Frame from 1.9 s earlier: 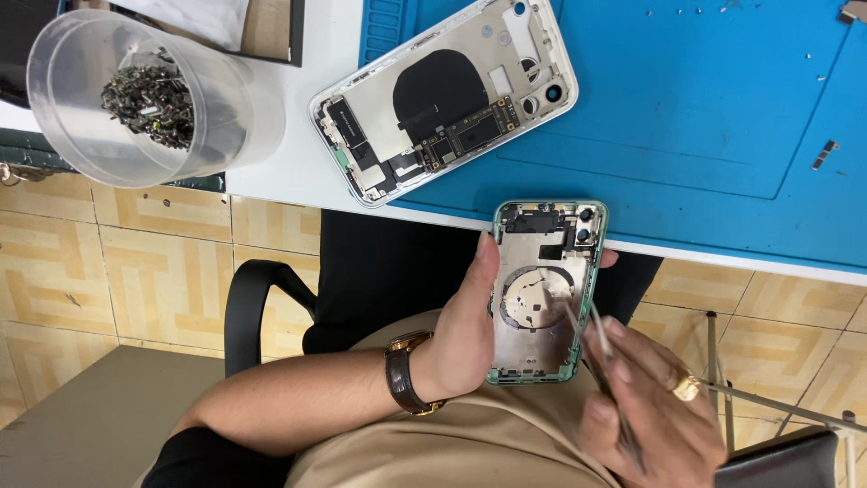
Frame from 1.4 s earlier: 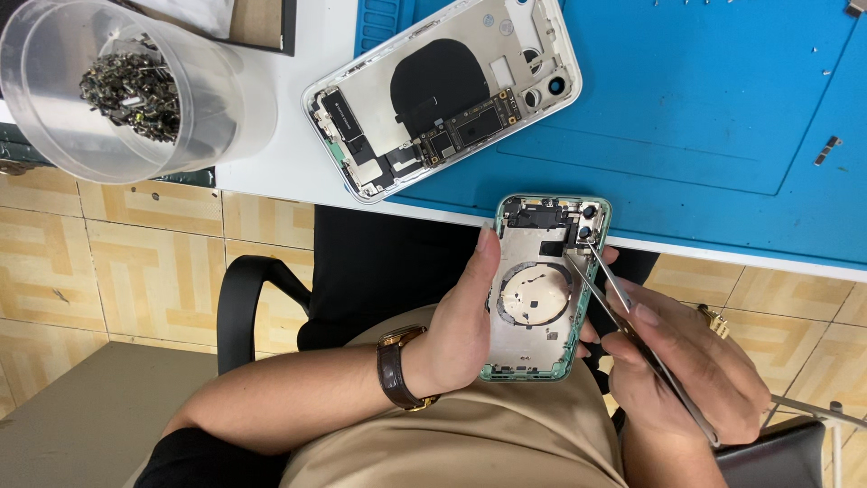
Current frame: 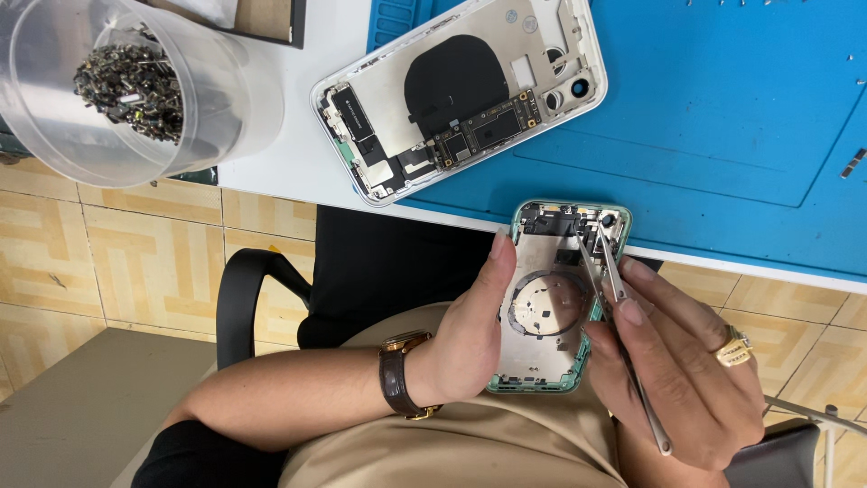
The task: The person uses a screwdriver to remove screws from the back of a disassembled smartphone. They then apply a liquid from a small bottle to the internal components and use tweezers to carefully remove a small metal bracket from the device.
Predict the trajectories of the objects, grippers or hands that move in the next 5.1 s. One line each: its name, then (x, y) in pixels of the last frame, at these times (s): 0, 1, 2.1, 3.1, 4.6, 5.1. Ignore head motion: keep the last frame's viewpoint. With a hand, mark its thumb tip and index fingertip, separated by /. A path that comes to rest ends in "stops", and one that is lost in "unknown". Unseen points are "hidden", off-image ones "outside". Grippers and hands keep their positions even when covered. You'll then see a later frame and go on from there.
metal tweezers: (625, 336) (612, 328) (609, 325) (592, 309) (578, 298) (591, 308)
right hand: (597, 329)/(624, 315) (577, 317)/(610, 308) (583, 316)/(603, 301) (566, 293)/(586, 290) (562, 304)/(579, 277) (595, 340)/(595, 279)

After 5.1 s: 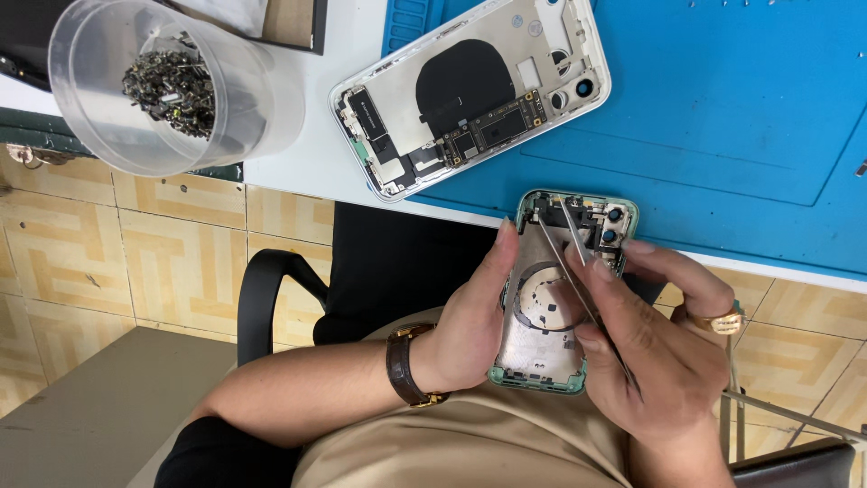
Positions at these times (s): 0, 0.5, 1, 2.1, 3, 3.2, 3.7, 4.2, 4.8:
mint green phone housing: (558, 291) (562, 297) (569, 316) (554, 342) (541, 341) (541, 340) (538, 342) (544, 342) (551, 341)
metal tweezers: (593, 298) (665, 352) (668, 331) (733, 315) (683, 334) (687, 336) (669, 350) (685, 343) (682, 333)
left hand: (508, 230)/(595, 239) (506, 235)/(630, 276) (522, 240)/(635, 287) (513, 239)/(641, 348) (515, 238)/(625, 312) (515, 238)/(626, 343) (518, 242)/(629, 311) (523, 236)/(637, 304) (524, 241)/(630, 284)
right hand: (597, 330)/(597, 271) (619, 326)/(658, 322) (621, 314)/(642, 284) (693, 313)/(707, 278) (634, 323)/(639, 297) (638, 323)/(644, 297) (623, 320)/(626, 302) (626, 338)/(644, 300) (643, 311)/(650, 294)

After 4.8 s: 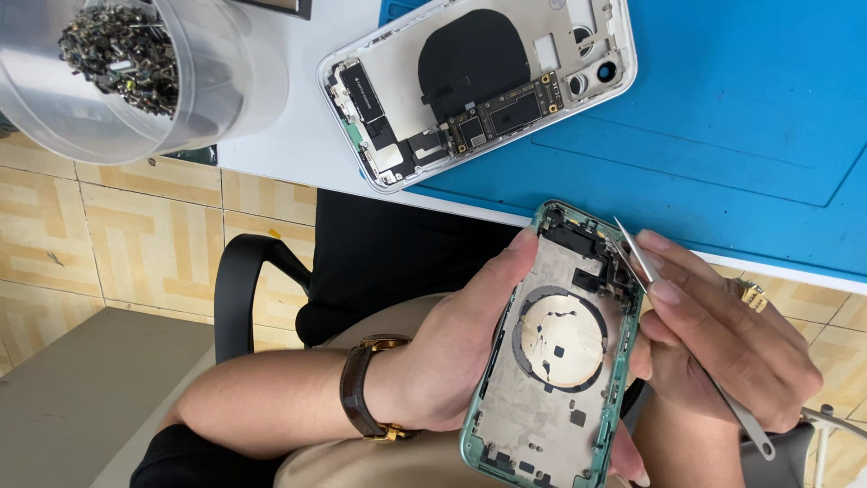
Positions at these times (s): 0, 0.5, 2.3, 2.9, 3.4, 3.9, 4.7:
mint green phone housing: (557, 344) (559, 345) (570, 338) (591, 314) (583, 315) (590, 315) (590, 316)
metal tweezers: (692, 339) (737, 312) hidden (763, 394) (735, 404) (732, 388) (745, 351)
left hand: (532, 239)/(641, 286) (534, 235)/(653, 366) (543, 254)/(643, 319) (582, 247)/(652, 299) (564, 239)/(644, 277) (569, 241)/(649, 308) (576, 234)/(661, 314)
right hand: (652, 314)/(660, 297) (690, 298)/(692, 265) unknown

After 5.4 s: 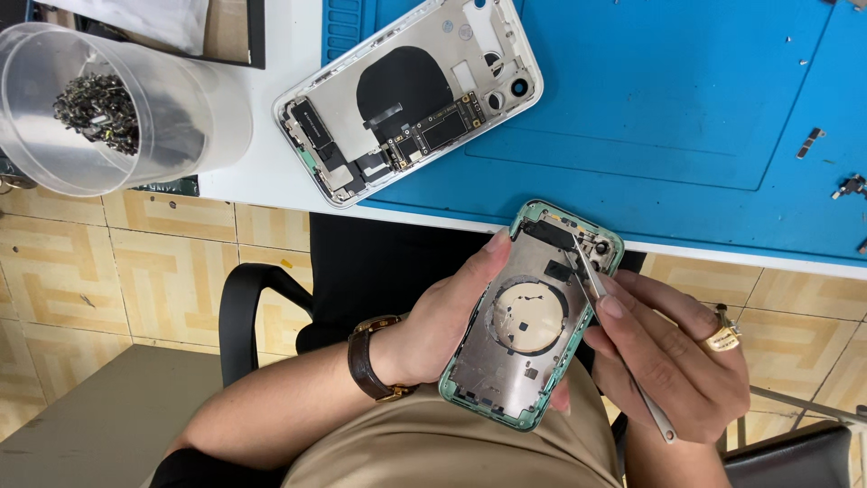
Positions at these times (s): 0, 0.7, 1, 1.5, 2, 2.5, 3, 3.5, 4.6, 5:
metal tweezers: (620, 338) (628, 340) (623, 338) (630, 329) (622, 317) (621, 319) (622, 317) (602, 299) (598, 300) (601, 306)
left hand: (506, 240)/(594, 300) (507, 247)/(594, 314) (505, 246)/(599, 301) (504, 244)/(597, 298) (507, 246)/(597, 299) (505, 244)/(602, 302) (504, 242)/(597, 322) (507, 244)/(595, 298) stops
right hand: (596, 332)/(604, 312) (606, 344)/(617, 315) (607, 345)/(613, 311) (618, 338)/(626, 325) (616, 331)/(620, 315) (610, 334)/(614, 320) (615, 337)/(619, 319) (601, 328)/(600, 311) stops

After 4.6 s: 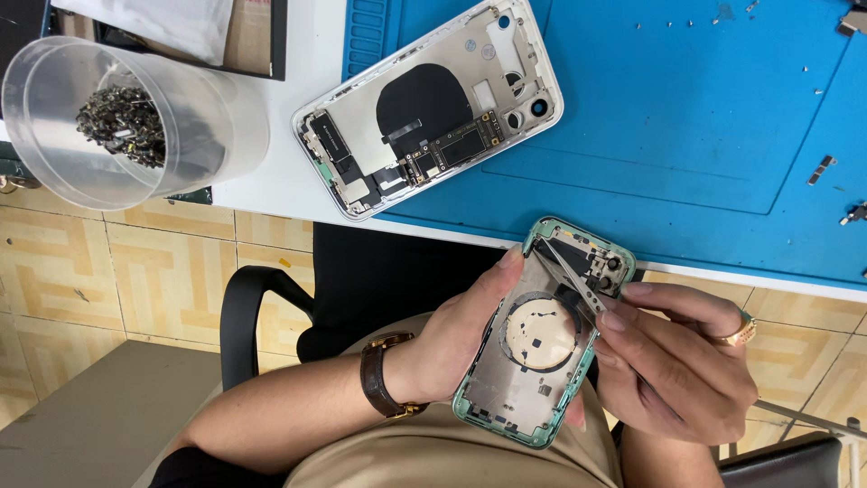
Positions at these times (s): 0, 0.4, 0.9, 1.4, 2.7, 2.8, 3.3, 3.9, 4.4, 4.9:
left hand: (517, 258)/(602, 309) (517, 257)/(605, 309) (515, 257)/(602, 304) (516, 256)/(606, 316) (516, 257)/(605, 314) (515, 257)/(603, 305) (515, 257)/(601, 291) (517, 255)/(604, 298) (515, 255)/(611, 312) (514, 256)/(608, 308)
right hand: (608, 349)/(611, 330) (614, 351)/(615, 329) (618, 343)/(614, 327) (624, 345)/(620, 327) (613, 332)/(614, 322) stops

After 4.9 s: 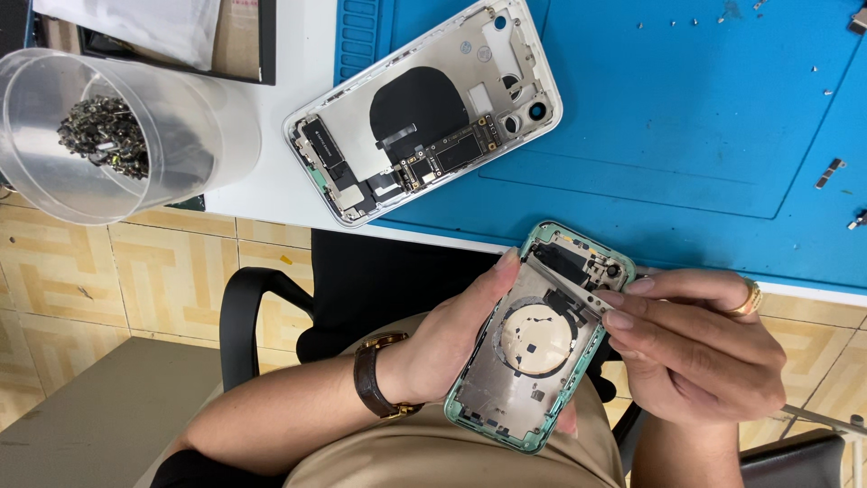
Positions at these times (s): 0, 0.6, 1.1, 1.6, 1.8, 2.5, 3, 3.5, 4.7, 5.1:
mint green phone housing: (539, 336) (539, 337) (539, 337) (538, 378) (544, 405) (607, 449) (598, 478) (527, 461) (514, 472) (514, 469)
metal tweezers: (612, 312) (613, 311) (617, 313) (824, 381) (825, 413) (861, 402) outside (767, 438) (708, 464) outside
left hand: (514, 259)/(610, 312) (516, 258)/(613, 312) (514, 262)/(600, 354) (516, 311)/(573, 337) (514, 333)/(571, 396) outside/(627, 363) outside/(614, 381) (538, 405)/outside (532, 407)/outside (532, 404)/outside
right hand: (617, 339)/(614, 328) (619, 344)/(616, 326) (632, 354)/(631, 327) (862, 407)/(844, 421) outside outside outside outside/(813, 425) (687, 451)/(599, 404) outside/(629, 468)

